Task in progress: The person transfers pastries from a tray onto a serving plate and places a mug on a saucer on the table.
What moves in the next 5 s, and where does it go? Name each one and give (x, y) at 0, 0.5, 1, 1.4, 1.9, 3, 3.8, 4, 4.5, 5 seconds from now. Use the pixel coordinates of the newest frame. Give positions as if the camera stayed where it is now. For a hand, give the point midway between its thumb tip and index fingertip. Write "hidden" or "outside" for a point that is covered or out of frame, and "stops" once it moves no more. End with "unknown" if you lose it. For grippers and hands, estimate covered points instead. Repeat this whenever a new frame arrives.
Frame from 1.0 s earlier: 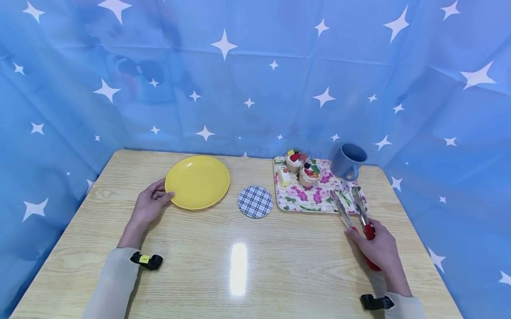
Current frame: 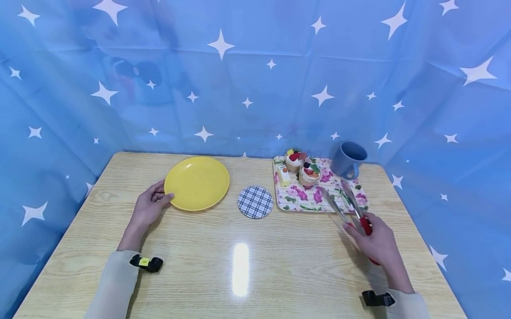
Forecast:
metal tongs with red handles: (352, 219) (348, 214) (342, 208) (337, 205) (332, 200) (326, 195) stops
right hand: (359, 218) (354, 213) (349, 210) (344, 207) (338, 203) (332, 196) stops

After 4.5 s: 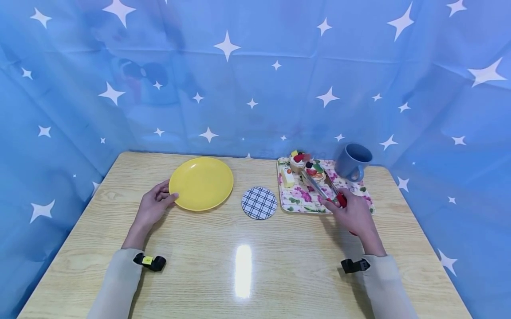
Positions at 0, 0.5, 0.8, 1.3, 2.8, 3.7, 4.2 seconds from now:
metal tongs with red handles: (329, 195) (329, 194) (328, 194) (325, 193) (310, 190) (294, 189) (287, 189)
cupcake with dark berry and green leaf topping: (315, 174) (314, 171) (312, 170) (308, 169) (292, 167) (276, 167) (268, 168)
right hand: (336, 196) (335, 197) (334, 196) (330, 193) (314, 196) (300, 193) (292, 194)

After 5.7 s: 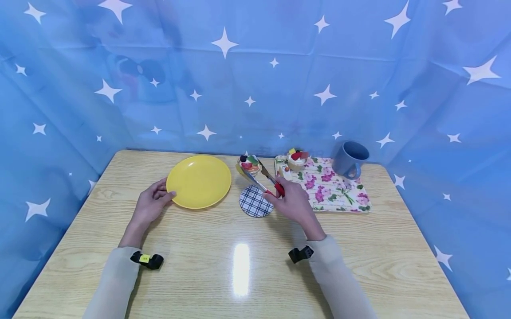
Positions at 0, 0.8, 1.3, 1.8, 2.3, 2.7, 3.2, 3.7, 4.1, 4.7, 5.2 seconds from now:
metal tongs with red handles: (268, 185) (255, 183) (250, 182) (242, 180) (237, 178) (233, 177) (228, 176) (223, 175) (220, 174) stops
cupcake with dark berry and green leaf topping: (250, 166) (237, 165) (231, 163) (224, 163) (221, 162) (216, 161) (212, 160) (207, 160) (203, 160) stops
right hand: (274, 189) (261, 188) (256, 187) (249, 185) (245, 185) (241, 182) (236, 180) (231, 182) (228, 181) stops

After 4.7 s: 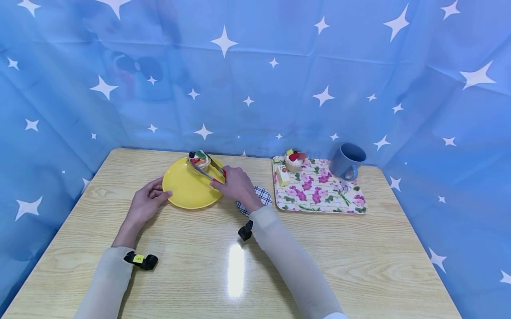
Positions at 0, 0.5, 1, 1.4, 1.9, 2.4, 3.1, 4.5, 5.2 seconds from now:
metal tongs with red handles: (215, 175) (216, 175) (218, 176) (221, 177) (226, 178) (228, 180) (235, 185) (260, 186) (271, 185)
right hand: (223, 181) (223, 181) (225, 182) (228, 183) (233, 186) (234, 187) (240, 190) (261, 189) (274, 185)

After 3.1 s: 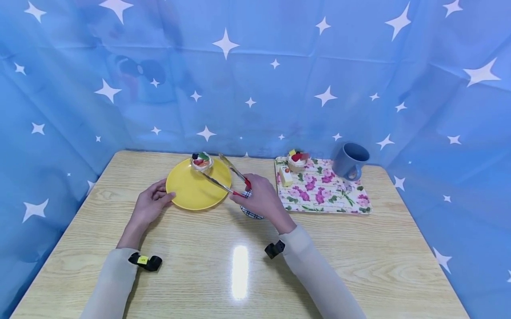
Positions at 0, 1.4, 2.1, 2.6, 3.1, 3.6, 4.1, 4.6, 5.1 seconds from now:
metal tongs with red handles: (238, 186) (262, 187) (274, 185) (281, 183) (287, 182) (294, 179) (300, 177) (306, 177) (311, 176)
right hand: (242, 191) (264, 189) (277, 185) (284, 183) (289, 180) (296, 180) (302, 177) (309, 179) (313, 178)

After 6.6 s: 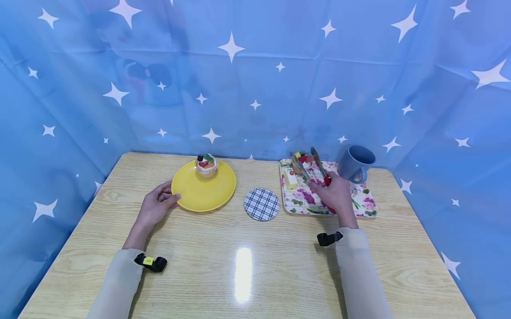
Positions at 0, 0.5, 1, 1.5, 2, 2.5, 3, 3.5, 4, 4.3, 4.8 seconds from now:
metal tongs with red handles: (319, 180) (316, 181) (316, 183) (317, 183) (318, 183) (318, 183) (318, 182) (315, 180) (309, 179) (307, 178) (303, 179)
cupcake with red and yellow fruit topping: (303, 163) (303, 163) (303, 163) (304, 163) (305, 162) (305, 161) (304, 160) (301, 158) (295, 157) (292, 156) (288, 156)
right hand: (322, 182) (320, 183) (319, 183) (321, 181) (321, 184) (322, 182) (320, 180) (318, 179) (313, 177) (312, 176) (306, 178)

